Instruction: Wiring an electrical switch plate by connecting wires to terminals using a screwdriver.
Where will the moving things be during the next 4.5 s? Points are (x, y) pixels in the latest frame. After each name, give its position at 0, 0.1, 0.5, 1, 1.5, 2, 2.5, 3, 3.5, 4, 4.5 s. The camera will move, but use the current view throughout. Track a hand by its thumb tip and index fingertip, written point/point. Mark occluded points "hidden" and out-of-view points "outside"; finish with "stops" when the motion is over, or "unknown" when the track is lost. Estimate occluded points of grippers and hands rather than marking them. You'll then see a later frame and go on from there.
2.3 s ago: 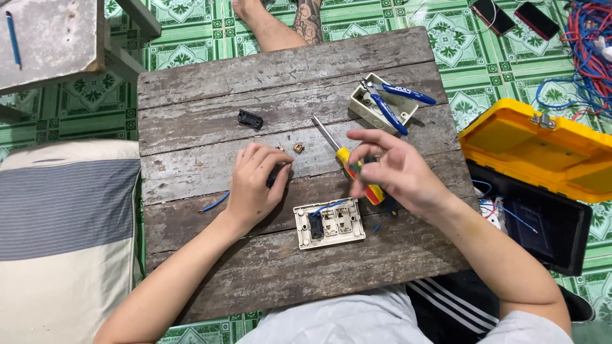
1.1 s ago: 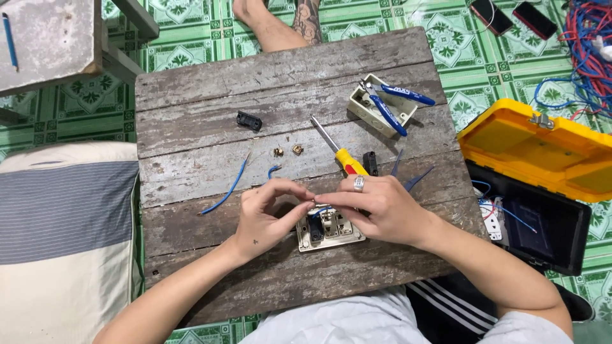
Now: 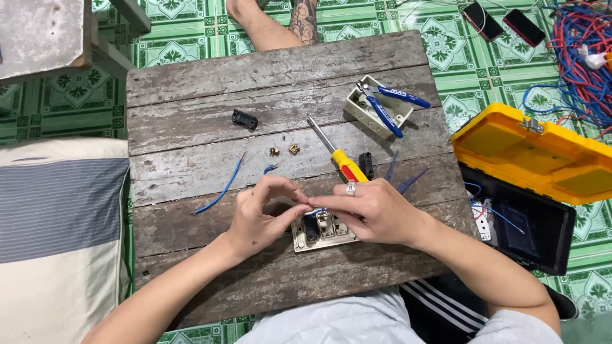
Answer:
white switch plate: (324, 226) (324, 226) (322, 226) (327, 220) (328, 218) (326, 221) (323, 225) (321, 224) (321, 217) stops
short blue wire: (316, 211) (315, 212) (317, 211) (334, 208) (333, 208) (326, 216) (318, 215) (319, 212) (318, 213) (313, 214) (312, 215)
dark blue wire stripper: (398, 177) (398, 177) (398, 177) (398, 177) (398, 177) (398, 177) (398, 177) (398, 177) (398, 177) (398, 177) (426, 148)
left hand: (308, 202)/(295, 189) (309, 202)/(296, 189) (309, 204)/(295, 189) (316, 245)/(321, 195) (313, 205)/(319, 203) (312, 209)/(313, 209) (310, 205)/(310, 207) (311, 206)/(309, 208) (313, 207)/(306, 207) (312, 201)/(307, 204) (306, 211)/(302, 209)
right hand: (334, 206)/(314, 204) (334, 207)/(315, 208) (333, 204)/(316, 207) (357, 185)/(334, 174) (347, 187)/(330, 186) (346, 197)/(328, 194) (333, 209)/(320, 210) (334, 210)/(322, 210) (321, 207)/(322, 206) (425, 176)/(417, 169) (474, 176)/(456, 157)

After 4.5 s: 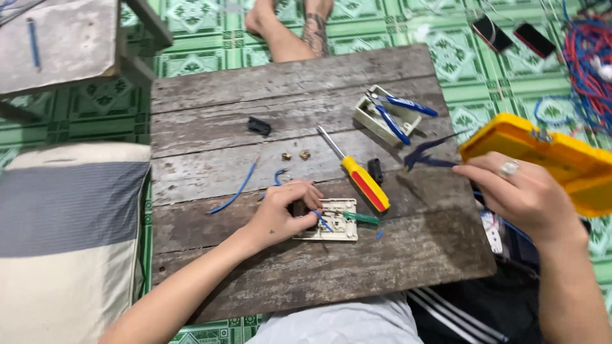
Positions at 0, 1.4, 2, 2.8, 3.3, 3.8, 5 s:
white switch plate: (326, 219) (323, 235) (324, 234) (325, 226) stops
short blue wire: (321, 219) (322, 231) (322, 233) (321, 235) (335, 246) (339, 244) (321, 204)
small green-handled screwdriver: (357, 217) (357, 217) (349, 222) (352, 213) (360, 198) (360, 197) (334, 218)
dark blue wire stripper: (430, 156) (366, 159) stops
left hand: (315, 215)/(311, 213) (311, 226)/(309, 223) (311, 225)/(310, 221) (319, 240)/(312, 234) (313, 236)/(318, 239) (335, 245)/(335, 247) (307, 208)/(314, 205)
right hand: (480, 183)/(461, 165) (362, 264)/(348, 262) (337, 231)/(333, 220) (342, 209)/(346, 209) (347, 194)/(343, 196) (348, 193)/(343, 194) (339, 219)/(336, 214)

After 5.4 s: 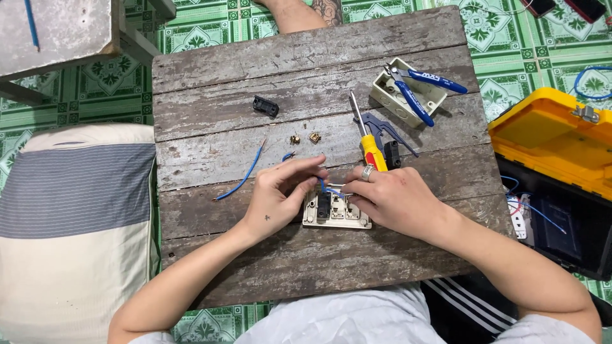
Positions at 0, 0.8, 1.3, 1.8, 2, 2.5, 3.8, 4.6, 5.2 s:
white switch plate: (337, 208) (338, 206) (339, 206) (340, 206) (339, 206) (340, 201) (343, 197) (334, 203) (355, 229)
short blue wire: (327, 189) (323, 194) (329, 194) (340, 199) (341, 196) (340, 198) (323, 208) (307, 209) (341, 233)
small green-handled screwdriver: (342, 185) (342, 185) hidden hidden hidden hidden hidden (392, 212) (367, 166)
left hand: (315, 178)/(325, 156) (320, 192)/(325, 191) (317, 192)/(327, 191) (323, 195)/(332, 191) (321, 195)/(330, 193) (320, 217)/(333, 186) (327, 199)/(324, 186) (324, 205)/(311, 184) (338, 243)/(338, 214)
right hand: (351, 198)/(351, 194) (355, 198)/(354, 194) (354, 199)/(355, 194) (356, 198)/(355, 193) (357, 199)/(352, 180) (356, 201)/(354, 175) (362, 204)/(357, 199) (381, 216)/(376, 225) (365, 165)/(358, 157)

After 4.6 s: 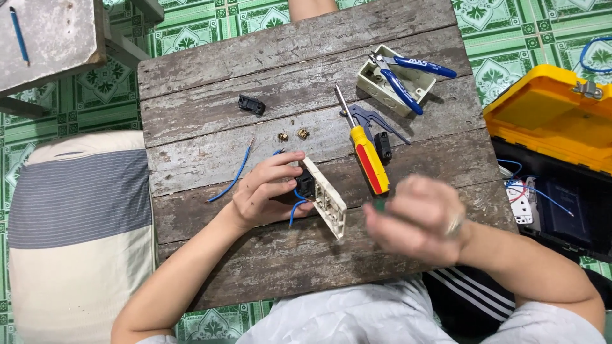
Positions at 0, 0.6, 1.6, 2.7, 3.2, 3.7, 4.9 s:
white switch plate: (323, 197) (347, 221) (347, 217) (344, 206) (343, 205) (344, 216) (333, 205)
short blue wire: (296, 204) (332, 226) (345, 213) (346, 207) (346, 205) (340, 218) (318, 215)
small green-handled screwdriver: (380, 203) (357, 156) (362, 182) (351, 183) (350, 187) (353, 193) (361, 208)
left hand: (314, 199)/(298, 179) (330, 237)/(329, 207) (330, 208)/(329, 209) (342, 220)/(334, 186) (342, 220)/(329, 190) (339, 230)/(330, 202) (331, 222)/(313, 196)
right hand: (370, 208)/(365, 217) (354, 155)/(347, 147) (360, 193)/(347, 185) (344, 196)/(326, 157) (344, 197)/(326, 146) (335, 200)/(328, 164) (358, 212)/(351, 215)

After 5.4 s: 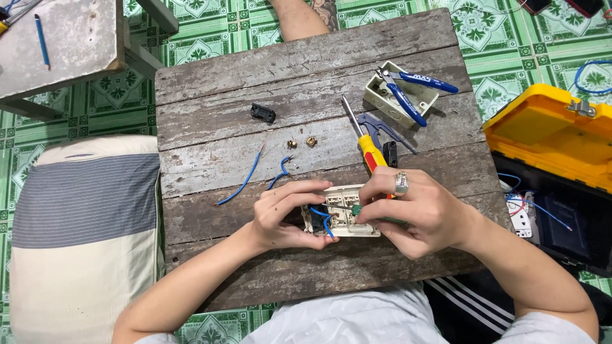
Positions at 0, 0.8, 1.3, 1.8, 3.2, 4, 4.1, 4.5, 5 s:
white switch plate: (341, 211) (337, 209) (339, 214) (339, 212) (332, 203) (331, 203) (330, 203) (328, 208) (327, 211)
short blue wire: (326, 220) (324, 214) (330, 224) (329, 224) (326, 203) (325, 203) (325, 204) (321, 214) (320, 220)
small green-handled screwdriver: (363, 211) (356, 206) (353, 201) (355, 200) (347, 189) (351, 187) (351, 191) (352, 198) (353, 200)
left hand: (337, 229)/(323, 200) (336, 227)/(320, 198) (335, 227)/(320, 205) (335, 226)/(320, 203) (328, 226)/(318, 192) (330, 224)/(320, 191) (330, 223)/(319, 191) (330, 218)/(318, 194) (330, 221)/(311, 187)
right hand: (371, 211)/(360, 224) (375, 205)/(359, 220) (365, 198)/(356, 202) (360, 203)/(355, 204) (367, 190)/(350, 184) (363, 196)/(352, 187) (370, 197)/(352, 190) (355, 200)/(349, 191) (355, 204)/(353, 196)

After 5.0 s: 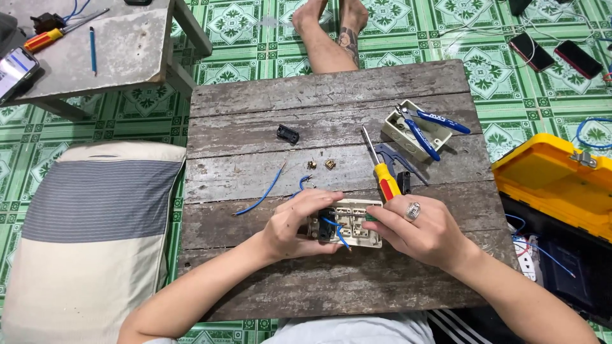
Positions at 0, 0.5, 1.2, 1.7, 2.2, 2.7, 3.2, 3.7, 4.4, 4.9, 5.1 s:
left hand: (346, 234)/(335, 198) (345, 234)/(334, 200) (343, 242)/(342, 213) (342, 243)/(341, 214) (342, 244)/(343, 212) (340, 249)/(343, 213) (341, 245)/(338, 204) (341, 237)/(332, 205) (334, 240)/(332, 205) (338, 237)/(332, 208) (337, 238)/(332, 210)
right hand: (372, 219)/(371, 211) (369, 219)/(370, 210) (371, 222)/(371, 210) (371, 225)/(373, 215) (369, 222)/(369, 218) (372, 222)/(367, 218) (366, 216)/(364, 205) (364, 208)/(363, 200) (370, 208)/(362, 202) (375, 214)/(363, 208) (377, 211)/(363, 204)

